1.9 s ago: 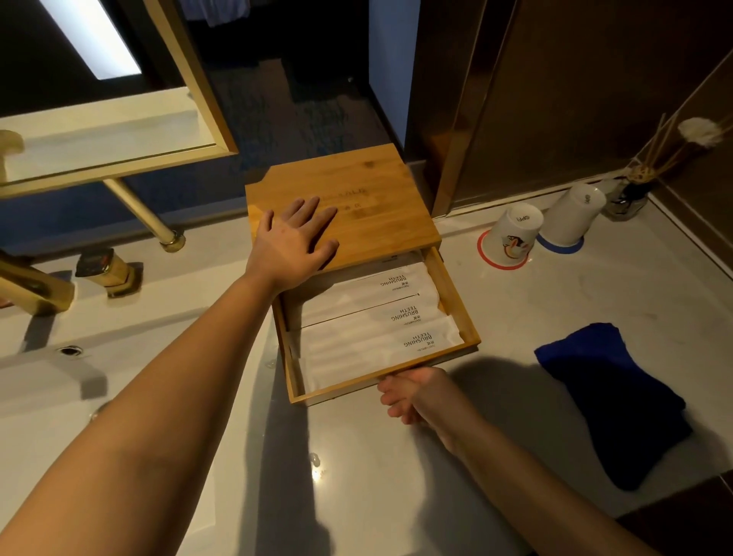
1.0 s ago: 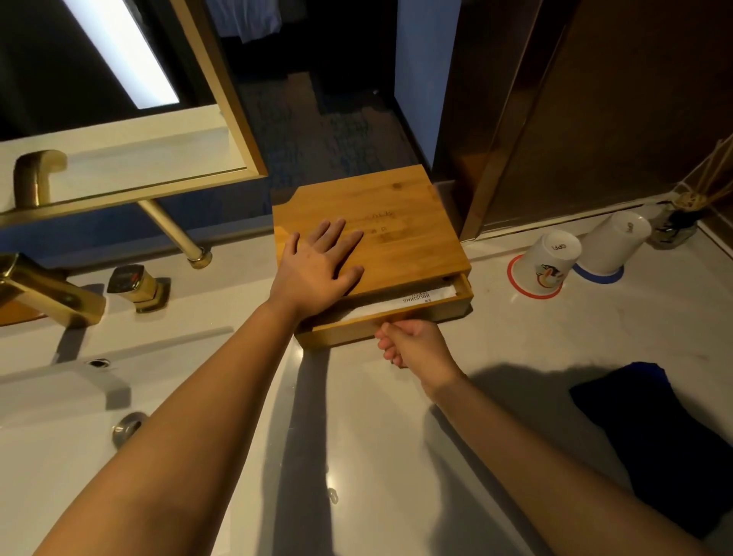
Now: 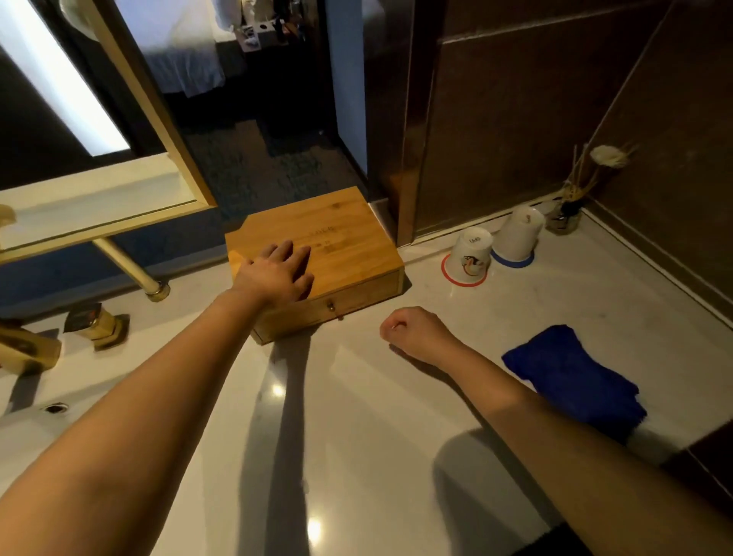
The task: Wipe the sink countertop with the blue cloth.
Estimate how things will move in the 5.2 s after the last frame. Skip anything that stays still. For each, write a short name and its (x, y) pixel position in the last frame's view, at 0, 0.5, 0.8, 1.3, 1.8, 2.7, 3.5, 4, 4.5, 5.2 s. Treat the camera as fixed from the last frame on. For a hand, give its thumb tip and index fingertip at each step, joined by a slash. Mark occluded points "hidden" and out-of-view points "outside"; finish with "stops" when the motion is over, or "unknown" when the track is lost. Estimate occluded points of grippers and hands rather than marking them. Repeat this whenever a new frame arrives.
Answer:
blue cloth: (575, 378) (575, 378) (551, 391) (537, 388) (523, 407) (429, 457) (380, 508) (372, 500) (230, 493) (318, 525)
left hand: (312, 274)/(304, 243) (442, 413)/(425, 387) (512, 461)/(472, 414) (513, 463)/(472, 417) (505, 460)/(470, 417) outside/(145, 536) outside outside outside outside
right hand: (381, 329)/(378, 331) (515, 391)/(502, 367) (580, 398)/(550, 360) (577, 414)/(543, 378) (579, 413)/(553, 407) (449, 497)/(422, 475) outside/(348, 519) outside/(347, 489) (174, 552)/(184, 518) outside/(296, 527)

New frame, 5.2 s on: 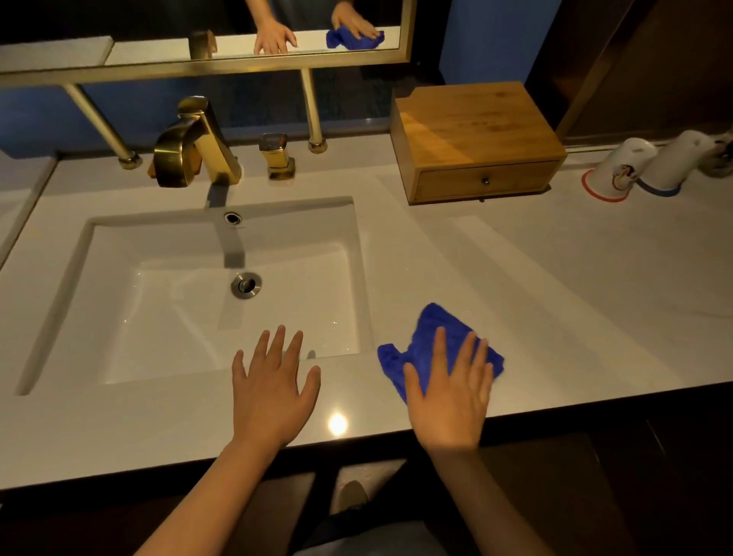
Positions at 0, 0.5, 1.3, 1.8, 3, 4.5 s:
blue cloth: (438, 353) (380, 299) (447, 319) (392, 246) (367, 282) (675, 293)
left hand: (313, 365)/(297, 329) (314, 365)/(298, 332) (308, 344)/(281, 317) (308, 346)/(283, 322) (304, 348)/(281, 323) (498, 326)/(460, 287)
right hand: (413, 358)/(444, 331) (365, 306)/(381, 274) (435, 309)/(457, 278) (370, 251)/(382, 214) (367, 288)/(361, 276) (687, 294)/(669, 273)

